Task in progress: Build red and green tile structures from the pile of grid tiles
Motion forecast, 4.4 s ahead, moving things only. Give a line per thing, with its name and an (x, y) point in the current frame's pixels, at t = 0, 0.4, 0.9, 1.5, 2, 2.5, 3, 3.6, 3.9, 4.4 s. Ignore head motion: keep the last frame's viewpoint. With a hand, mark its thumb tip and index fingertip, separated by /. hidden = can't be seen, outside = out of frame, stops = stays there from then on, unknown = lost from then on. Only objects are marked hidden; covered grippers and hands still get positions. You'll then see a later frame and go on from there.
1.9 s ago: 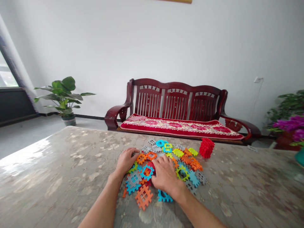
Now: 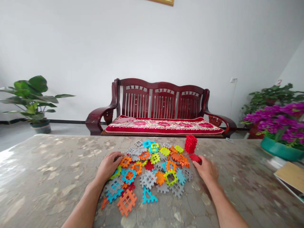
red square tile: (195, 158) (194, 157) (194, 157) (194, 157) (200, 155) (198, 151) stops
right hand: (195, 161)/(198, 156) (194, 159)/(198, 155) (193, 159)/(197, 154) (194, 159)/(198, 154) (199, 156)/(203, 154) (196, 152)/(200, 149) (204, 158)/(201, 152) (173, 157)/(170, 157) (153, 163)/(149, 166) (150, 161)/(146, 160)

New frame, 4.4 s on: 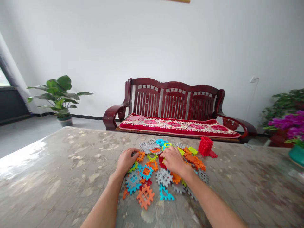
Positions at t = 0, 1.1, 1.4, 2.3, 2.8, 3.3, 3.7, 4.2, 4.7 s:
red square tile: (162, 163) (163, 162) (165, 164) (186, 153) (200, 160) (213, 156) (219, 164) (219, 164) (221, 155)
right hand: (165, 159)/(161, 159) (166, 168)/(165, 162) (167, 169)/(167, 161) (190, 153)/(186, 152) (208, 162)/(202, 161) (216, 161)/(215, 157) (220, 165)/(218, 161) (217, 165)/(220, 161) (218, 154)/(224, 153)

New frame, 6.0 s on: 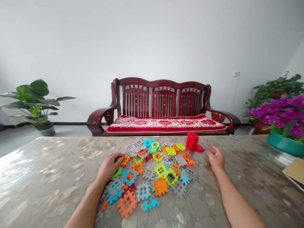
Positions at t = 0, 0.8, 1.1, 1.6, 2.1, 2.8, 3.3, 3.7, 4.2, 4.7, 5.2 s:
orange window tile: (125, 161) (125, 161) (123, 158) (119, 157) (110, 155) (107, 159) (105, 162) (105, 162) hidden hidden hidden
orange four-pane grid tile: (127, 204) (127, 204) (127, 204) (127, 204) (127, 204) (127, 204) (127, 204) (127, 204) (127, 204) (126, 195) (139, 166)
blue tile with cutout: (130, 177) (130, 177) (130, 177) (130, 177) (130, 177) (130, 177) (130, 177) (130, 177) (130, 177) (132, 171) (135, 166)
left hand: (122, 157)/(125, 156) (112, 161)/(118, 155) (126, 158)/(123, 152) (121, 160)/(123, 155) (112, 154)/(115, 151) (122, 157)/(124, 155) (126, 162)/(130, 156) (126, 163)/(127, 158) (124, 156)/(127, 155) (117, 156)/(119, 155) (116, 156)/(119, 156)
right hand: (207, 151)/(209, 146) (210, 156)/(211, 152) (209, 158)/(210, 154) (198, 159)/(198, 155) (188, 161)/(183, 159) (171, 167)/(166, 161) (174, 164)/(170, 162) (174, 164)/(170, 161) (172, 166)/(168, 161) (125, 218)/(120, 199) (147, 168)/(146, 172)

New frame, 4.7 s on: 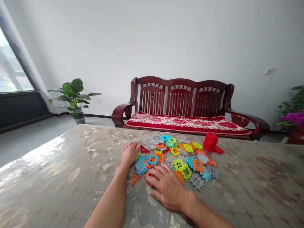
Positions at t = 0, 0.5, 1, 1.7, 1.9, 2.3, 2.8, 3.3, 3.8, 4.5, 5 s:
red square tile with cutout: (152, 172) (152, 172) (152, 167) (152, 168) (151, 168) (164, 152) (200, 146) (203, 151) (202, 150) (212, 141) (214, 144)
orange four-pane grid tile: (149, 177) (158, 156) hidden hidden hidden hidden hidden hidden hidden hidden hidden
blue tile with cutout: (153, 160) (156, 156) (158, 153) stops
right hand: (150, 194)/(146, 179) (166, 158)/(164, 163) (155, 171)/(156, 168) (154, 172)/(154, 172) (156, 170)/(154, 172) (168, 153)/(166, 155) (204, 146)/(203, 147) (209, 153)/(207, 154) (199, 149)/(205, 150) (211, 139)/(216, 136) (212, 135)/(219, 130)

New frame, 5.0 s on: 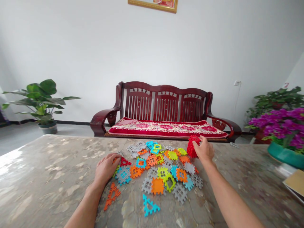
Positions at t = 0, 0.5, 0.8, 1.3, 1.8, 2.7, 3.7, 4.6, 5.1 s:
red square tile with cutout: (197, 150) (199, 153) stops
blue tile with cutout: (141, 163) (141, 163) (141, 163) (137, 165) (128, 173) stops
right hand: (195, 141)/(200, 136) (195, 142)/(198, 137) (176, 149)/(172, 146) (144, 166)/(139, 162) (155, 155)/(151, 153) (151, 155)/(150, 156) (163, 152)/(159, 148) (167, 155)/(162, 153) (144, 166)/(144, 164)

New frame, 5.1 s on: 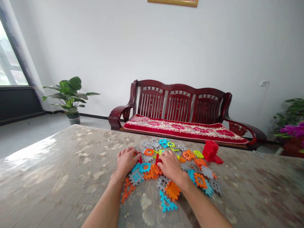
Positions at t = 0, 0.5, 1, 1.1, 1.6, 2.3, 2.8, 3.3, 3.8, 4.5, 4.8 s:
red triangular tile: (158, 160) (158, 161) (169, 158) (176, 157) (180, 163) (180, 168) (181, 170) (184, 165) (190, 168) (192, 169) (190, 167)
red triangular tile: (139, 158) (138, 156) (139, 159) (139, 158) (143, 155) (164, 161) (164, 163) (165, 162) (171, 163) (173, 160) (172, 161)
left hand: (139, 154)/(138, 155) (138, 157)/(137, 157) (138, 153)/(136, 157) (138, 152)/(137, 156) (142, 150)/(140, 153) (165, 158)/(161, 154) (166, 162)/(162, 156) (165, 160)/(164, 154) (165, 163)/(170, 168) (171, 167)/(174, 169) (164, 156)/(166, 154)
right hand: (159, 163)/(159, 161) (162, 160)/(159, 161) (171, 161)/(167, 161) (177, 161)/(174, 160) (180, 164)/(176, 164) (174, 166)/(169, 166) (175, 165)/(171, 166) (179, 160)/(175, 158) (177, 157)/(174, 158) (174, 160)/(174, 157) (175, 160)/(174, 156)

